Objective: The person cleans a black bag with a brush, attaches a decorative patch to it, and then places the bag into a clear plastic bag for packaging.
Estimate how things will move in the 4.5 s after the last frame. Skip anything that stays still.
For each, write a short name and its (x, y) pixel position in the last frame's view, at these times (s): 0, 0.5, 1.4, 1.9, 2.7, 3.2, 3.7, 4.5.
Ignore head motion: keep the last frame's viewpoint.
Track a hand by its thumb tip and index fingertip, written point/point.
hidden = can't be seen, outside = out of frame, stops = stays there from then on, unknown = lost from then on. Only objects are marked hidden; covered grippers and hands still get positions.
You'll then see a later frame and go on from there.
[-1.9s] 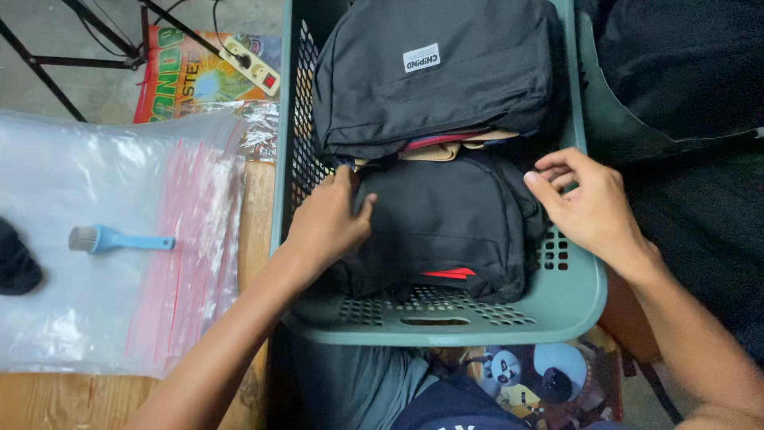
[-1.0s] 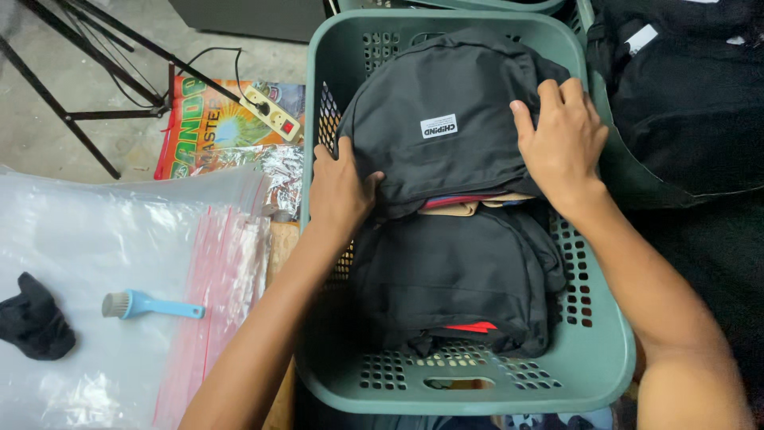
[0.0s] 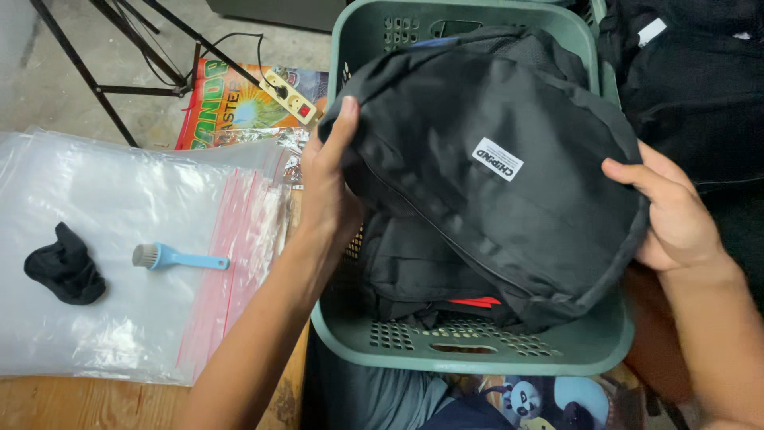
black pouch bag with white label: (489, 179) (420, 213) (185, 348) (238, 310) (385, 242) (336, 262) (219, 337) outside
left hand: (353, 102)/(351, 95) (336, 203)/(313, 170) (81, 388)/(45, 372) (152, 337)/(113, 308) (324, 249)/(292, 203) (273, 292)/(264, 234) (153, 407)/(130, 358) outside
right hand: (607, 165)/(588, 137) (509, 217)/(493, 207) (273, 292)/(260, 264) (318, 237)/(319, 237) (446, 216)/(460, 193) (405, 220)/(410, 199) (288, 266)/(289, 256) (164, 418)/(172, 388)

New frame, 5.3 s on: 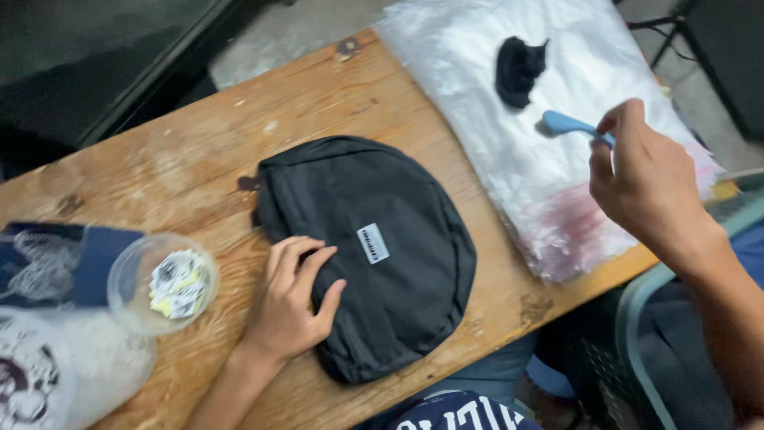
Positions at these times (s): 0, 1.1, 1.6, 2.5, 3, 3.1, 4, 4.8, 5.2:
small blue brush: (585, 128) (364, 148) (369, 165) (474, 271) (472, 192) (446, 206) (338, 164) (388, 334) (345, 132)
left hand: (341, 279)/(333, 250) (334, 268)/(367, 235) (331, 242)/(357, 226) (371, 278)/(348, 241) (365, 282)/(349, 239) (367, 282)/(349, 237) (309, 254)/(300, 209) (330, 264)/(317, 217) (333, 266)/(313, 217)
right hand: (601, 149)/(613, 130) (367, 156)/(359, 143) (366, 174)/(359, 160) (488, 287)/(481, 281) (477, 206)/(473, 198) (456, 219)/(453, 210) (344, 173)/(336, 163) (398, 342)/(393, 334) (345, 142)/(342, 131)

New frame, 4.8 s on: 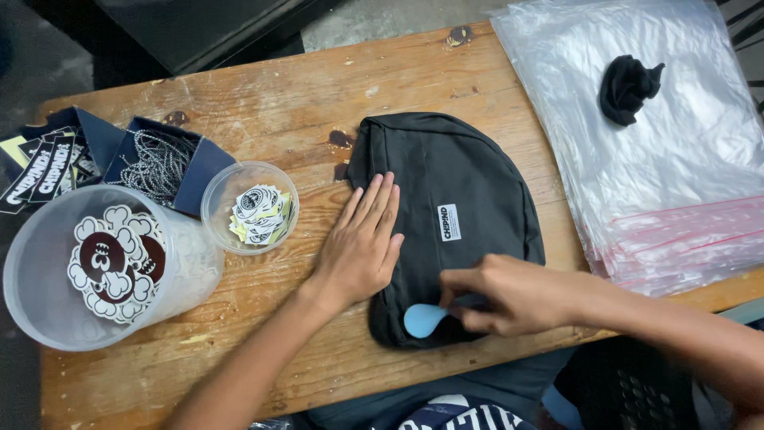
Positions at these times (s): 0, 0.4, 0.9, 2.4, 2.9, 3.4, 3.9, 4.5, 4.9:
black pouch bag with white label: (448, 227) (448, 227) (448, 227) (459, 242) (454, 240) (447, 242) stops
small blue brush: (451, 311) (441, 113) (500, 189) (489, 134) (600, 305) (580, 311) (543, 141) (422, 170) (464, 290)
left hand: (402, 234)/(400, 187) (403, 237)/(396, 186) (401, 239)/(396, 185) (477, 160)/(485, 157) (474, 158)/(482, 156) (488, 169)/(494, 146) (407, 224)/(425, 193) (379, 217)/(377, 187) (380, 217)/(387, 190)
right hand: (461, 320)/(455, 312) (439, 122)/(440, 111) (500, 198)/(497, 186) (493, 134)/(489, 127) (617, 311)/(605, 314) (594, 329)/(592, 311) (550, 164)/(542, 148) (418, 181)/(420, 168) (483, 309)/(466, 288)

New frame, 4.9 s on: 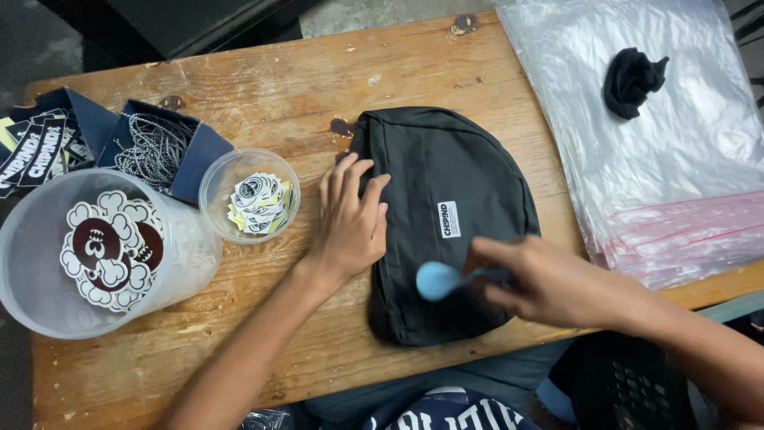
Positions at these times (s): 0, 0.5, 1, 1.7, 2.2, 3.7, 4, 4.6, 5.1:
black pouch bag with white label: (448, 225) (448, 225) (448, 225) (448, 225) (439, 215) (449, 202) stops
small blue brush: (466, 278) (477, 195) (513, 143) (479, 290) (549, 256) (461, 291) (430, 186) (456, 277) (455, 108)
left hand: (381, 205)/(388, 177) (401, 234)/(419, 189) (403, 233)/(419, 188) (405, 232)/(421, 187) (371, 241)/(417, 210) (394, 213)/(394, 178) (386, 211)/(388, 177) (387, 212)/(393, 171) (389, 218)/(417, 189)
right hand: (485, 297)/(467, 277) (485, 214)/(478, 193) (514, 155)/(510, 141) (474, 345)/(490, 288) (557, 262)/(543, 246) (475, 296)/(458, 285) (439, 198)/(426, 183) (455, 283)/(443, 277) (456, 119)/(451, 102)

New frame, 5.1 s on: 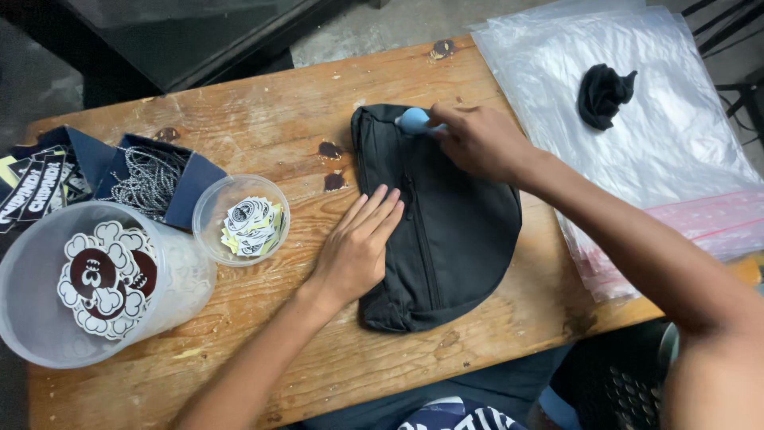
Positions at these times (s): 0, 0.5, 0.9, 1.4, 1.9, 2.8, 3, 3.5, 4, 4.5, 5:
black pouch bag with white label: (436, 217) (436, 217) (436, 217) (436, 217) (436, 217) (436, 217) (431, 215) (441, 207) (448, 199) (425, 231) (418, 222)
small blue brush: (437, 127) (534, 262) (498, 258) (514, 138) (405, 139) (454, 259) (406, 227) (374, 185) (531, 111) (467, 217) (417, 235)
left hand: (379, 234)/(404, 205) (378, 234)/(404, 203) (375, 234)/(405, 202) (377, 235)/(406, 204) (378, 231)/(406, 202) (369, 220)/(393, 196) (330, 206)/(347, 188) (324, 242)/(336, 232) (334, 241)/(344, 232) (385, 236)/(384, 195) (367, 234)/(383, 191)
right hand: (439, 137)/(432, 121) (543, 285)/(535, 262) (498, 280)/(492, 254) (515, 150)/(509, 135) (412, 145)/(401, 138) (449, 285)/(455, 252) (401, 254)/(423, 228) (385, 219)/(391, 190) (500, 174)/(514, 146) (474, 233)/(479, 219) (412, 285)/(429, 236)

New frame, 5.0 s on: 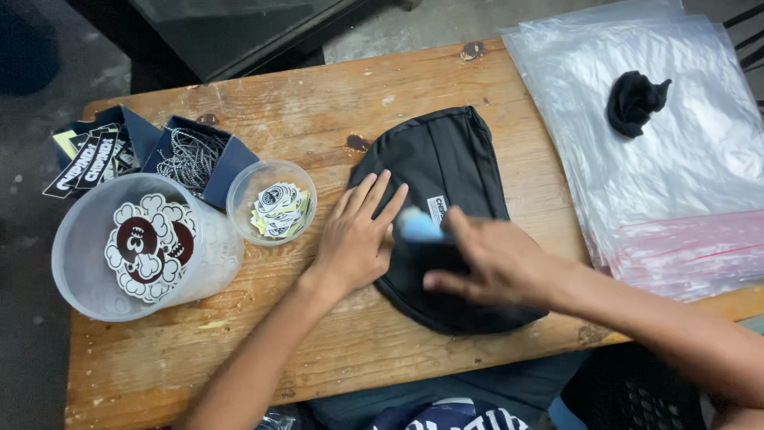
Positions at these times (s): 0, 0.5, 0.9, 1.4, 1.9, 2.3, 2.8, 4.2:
black pouch bag with white label: (439, 221) (448, 173) (439, 177) (440, 180) (436, 179) (439, 180) (430, 164) (437, 183)
small blue brush: (437, 233) (490, 238) (506, 223) (585, 190) (550, 192) (500, 190) (493, 132) (503, 202)
left hand: (388, 228)/(407, 188) (404, 247)/(405, 212) (423, 233)/(412, 230) (438, 229)/(429, 242) (434, 249)/(450, 239) (452, 295)/(460, 261) (454, 285)/(457, 239) (466, 280)/(468, 275)
right hand: (429, 282)/(448, 236) (479, 259)/(493, 235) (498, 232)/(515, 218) (588, 215)/(592, 206) (547, 207)/(558, 194) (473, 226)/(509, 199) (478, 163)/(505, 140) (473, 238)/(508, 222)

